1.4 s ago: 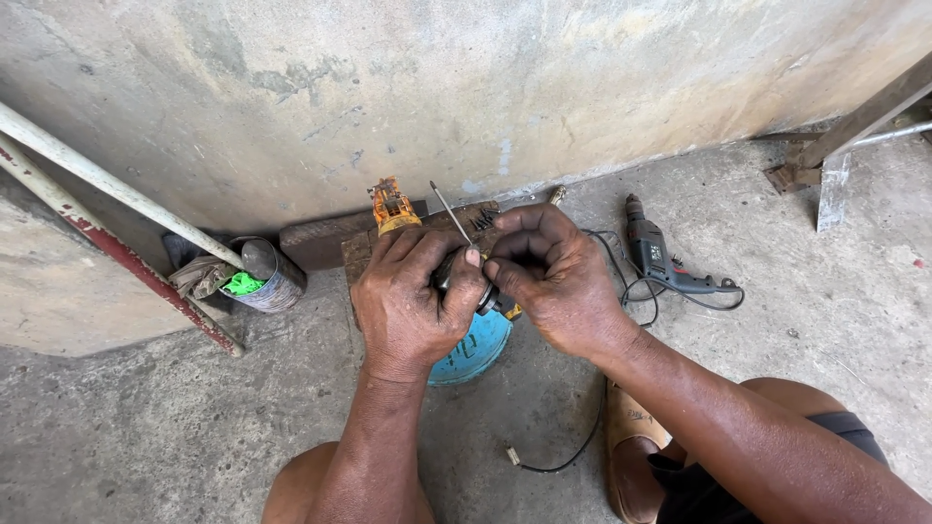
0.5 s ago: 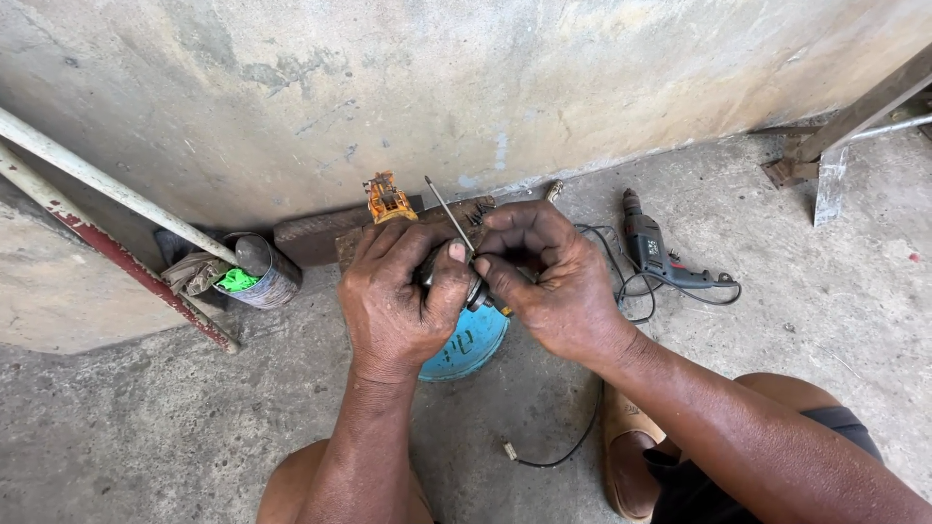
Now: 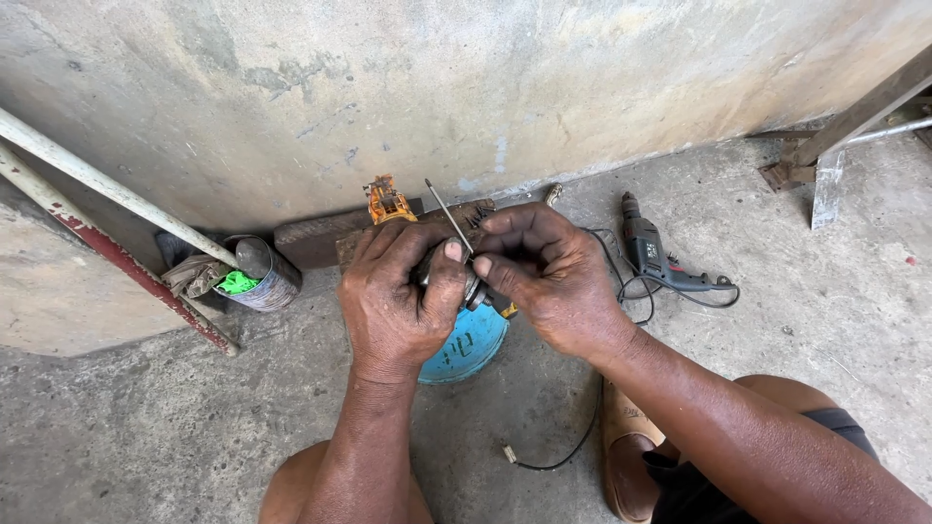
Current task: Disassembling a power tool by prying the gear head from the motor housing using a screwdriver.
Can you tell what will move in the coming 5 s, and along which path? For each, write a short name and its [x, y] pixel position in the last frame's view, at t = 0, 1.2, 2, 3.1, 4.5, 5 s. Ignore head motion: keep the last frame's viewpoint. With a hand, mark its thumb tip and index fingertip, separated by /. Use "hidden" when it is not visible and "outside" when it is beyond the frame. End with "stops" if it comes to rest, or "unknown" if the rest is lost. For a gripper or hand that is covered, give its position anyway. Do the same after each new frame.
metal gear housing with motor armature: [454, 282] [455, 283] [454, 283] [459, 281] [475, 351] [504, 377]
spindle cover with bevel gear: hidden hidden hidden hidden [464, 310] [492, 336]
left hand: [448, 239]/[455, 243] [449, 238]/[456, 242] [447, 236]/[455, 244] [448, 237]/[456, 244] [444, 250]/[467, 264] [501, 273]/[522, 280]
right hand: [478, 265]/[484, 234] [477, 263]/[484, 219] [476, 260]/[481, 221] [479, 257]/[484, 220] [493, 275]/[470, 263] [517, 297]/[488, 301]

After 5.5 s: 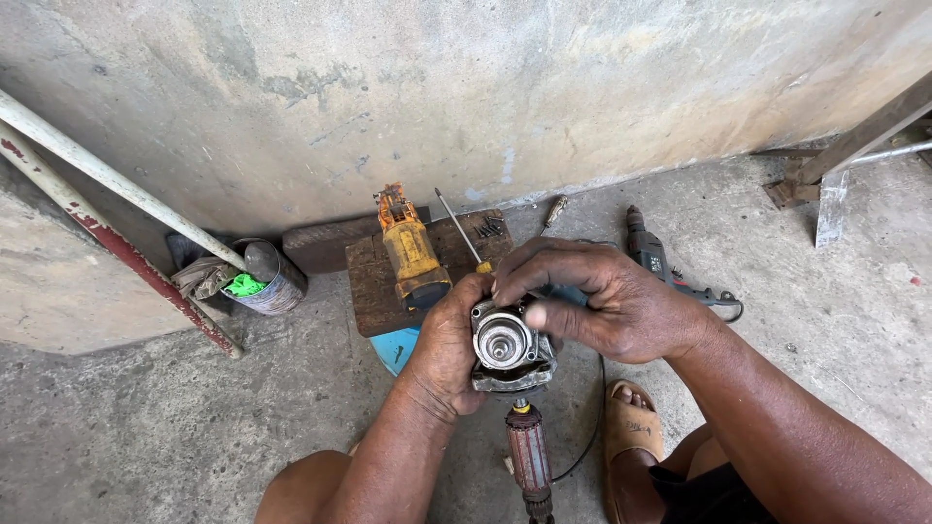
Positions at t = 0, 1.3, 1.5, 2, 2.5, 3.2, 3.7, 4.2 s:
metal gear housing with motor armature: [514, 380] [508, 373] [507, 373] [506, 372] [503, 370] [508, 373] [397, 316] [403, 302]
spindle cover with bevel gear: [502, 339] [491, 333] [491, 335] [489, 333] [486, 332] [494, 333] [360, 279] [365, 261]
left hand: [502, 282]/[521, 293] [485, 276]/[500, 291] [486, 284]/[501, 294] [485, 279]/[502, 291] [479, 278]/[496, 289] [483, 281]/[505, 295] [331, 233]/[391, 250] [322, 229]/[348, 237]
right hand: [521, 315]/[506, 304] [512, 298]/[502, 294] [516, 293]/[499, 295] [512, 287]/[487, 296] [510, 285]/[486, 292] [508, 279]/[490, 293] [511, 228]/[506, 220] [496, 224]/[494, 217]

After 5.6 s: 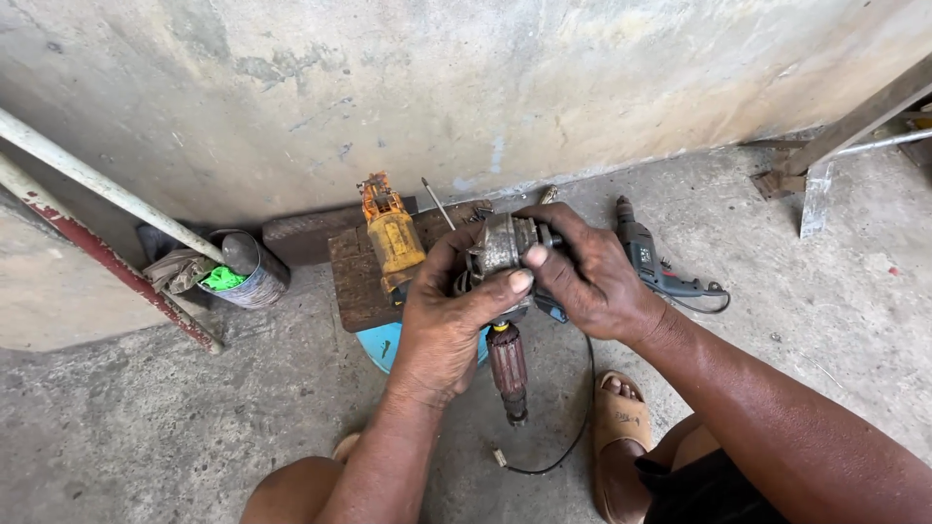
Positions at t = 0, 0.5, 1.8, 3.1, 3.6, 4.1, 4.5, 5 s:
metal gear housing with motor armature: [498, 284] [530, 296] [530, 293] [526, 289] [527, 288] [529, 287] [525, 294] [521, 293]
spindle cover with bevel gear: [530, 242] [554, 267] [567, 268] [555, 260] [559, 259] [560, 265] [547, 263] [544, 254]
left hand: [530, 279]/[495, 231] [586, 301]/[532, 251] [576, 315]/[541, 260] [568, 303]/[533, 254] [571, 300]/[535, 258] [569, 305]/[531, 275] [563, 283]/[523, 246] [556, 269]/[512, 232]
right hand: [530, 247]/[513, 215] [555, 207]/[533, 241] [567, 217]/[564, 256] [561, 214]/[573, 257] [564, 219]/[583, 261] [554, 216]/[571, 252] [547, 221]/[524, 237] [562, 215]/[535, 241]

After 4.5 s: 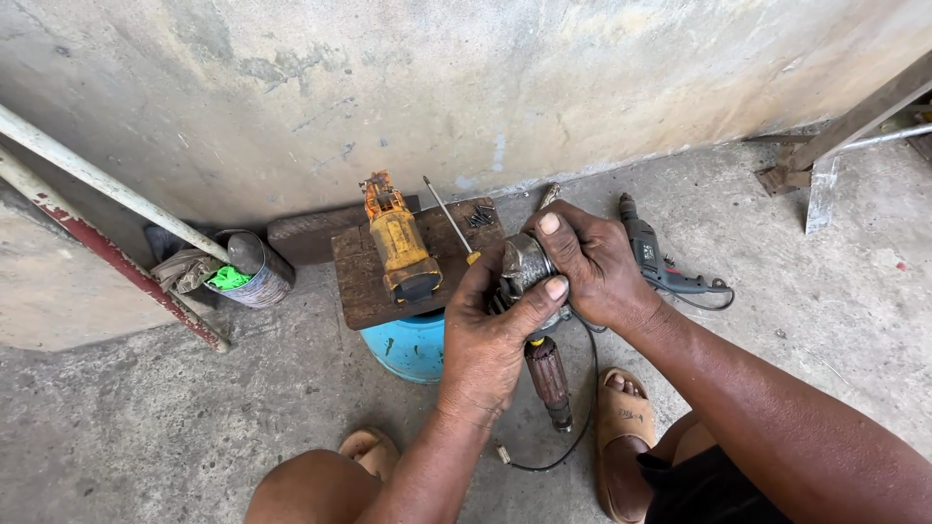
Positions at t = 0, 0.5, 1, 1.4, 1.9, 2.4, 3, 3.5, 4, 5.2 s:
metal gear housing with motor armature: [527, 288] [523, 288] [520, 302] [512, 317] [512, 330] [512, 341] [513, 338] [516, 335] [518, 331] [508, 356]
spindle cover with bevel gear: [549, 258] [546, 249] [587, 227] [620, 244] [633, 264] [657, 285] [609, 226] [611, 206] [621, 199] [858, 406]
left hand: [565, 277]/[525, 241] [557, 263]/[514, 227] [526, 276]/[503, 236] [481, 303]/[519, 242] [474, 319]/[525, 255] [474, 328]/[534, 264] [474, 328]/[534, 263] [475, 322]/[537, 283] [473, 314]/[529, 270] [463, 342]/[538, 293]
right hand: [549, 216]/[526, 232] [563, 210]/[537, 236] [605, 165]/[568, 209] [610, 183]/[586, 228] [608, 197]/[570, 264] [629, 218]/[588, 292] [617, 169]/[555, 218] [675, 150]/[564, 198] [668, 158]/[576, 187] [891, 320]/[810, 437]

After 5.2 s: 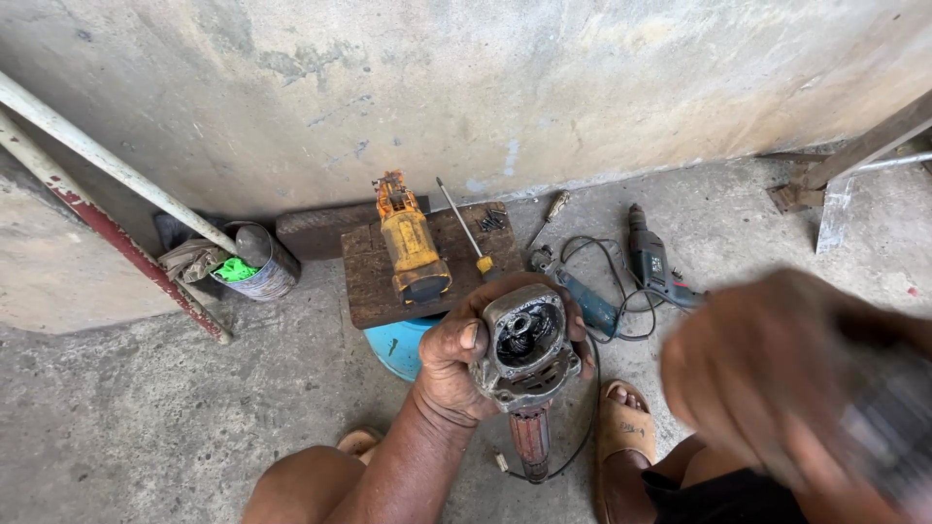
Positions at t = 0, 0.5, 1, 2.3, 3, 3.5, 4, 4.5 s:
metal gear housing with motor armature: [526, 361] [515, 355] [484, 343] [363, 268] [368, 280] [377, 272] [371, 271] [367, 267]
spindle cover with bevel gear: [891, 429] hidden hidden [637, 240] [688, 252] [690, 253] [673, 260] [665, 258]
left hand: [481, 344]/[559, 298] [457, 340]/[542, 296] [413, 332]/[508, 277] [337, 202]/[323, 222] [356, 215]/[315, 224] [379, 214]/[349, 221] [369, 205]/[342, 220] [347, 209]/[328, 226]

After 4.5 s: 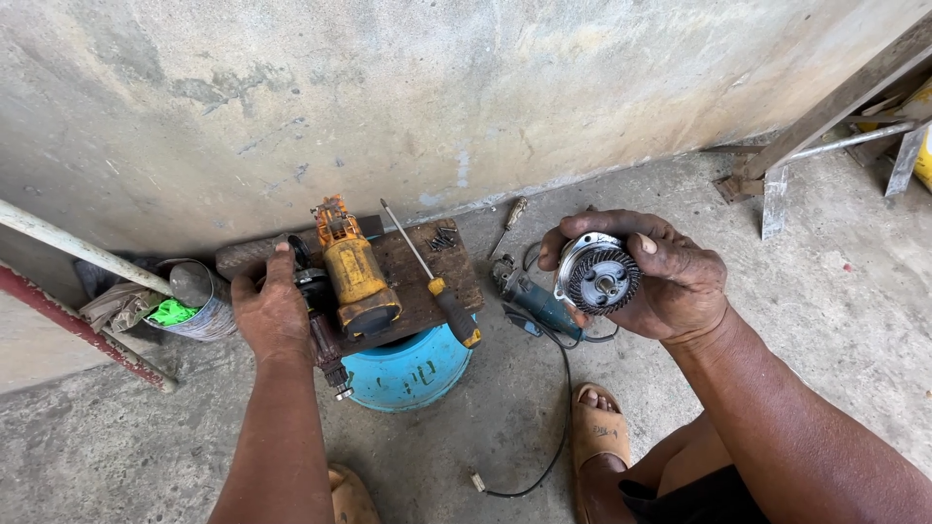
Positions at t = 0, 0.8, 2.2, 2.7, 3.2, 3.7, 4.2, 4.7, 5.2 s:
metal gear housing with motor armature: [312, 298] [311, 298] [302, 281] [312, 295] [309, 289] [299, 301] stops
spindle cover with bevel gear: [599, 275] [588, 278] [613, 268] [594, 270] [580, 226] [527, 275] [490, 282] [494, 297] [503, 315]
left hand: [286, 239]/[269, 258] [259, 237]/[251, 253] [312, 257]/[270, 267] [302, 250]/[257, 268] [261, 257]/[243, 265] [539, 339]/[508, 228] [453, 270]/[484, 234] [439, 288]/[493, 286] [444, 309]/[501, 285]
right hand: [637, 250]/[567, 226] [624, 255]/[560, 232] [640, 210]/[571, 233] [624, 220]/[554, 237] [615, 180]/[548, 216] [554, 220]/[509, 262] [552, 286]/[522, 271] [524, 324]/[521, 275] [533, 340]/[530, 288]

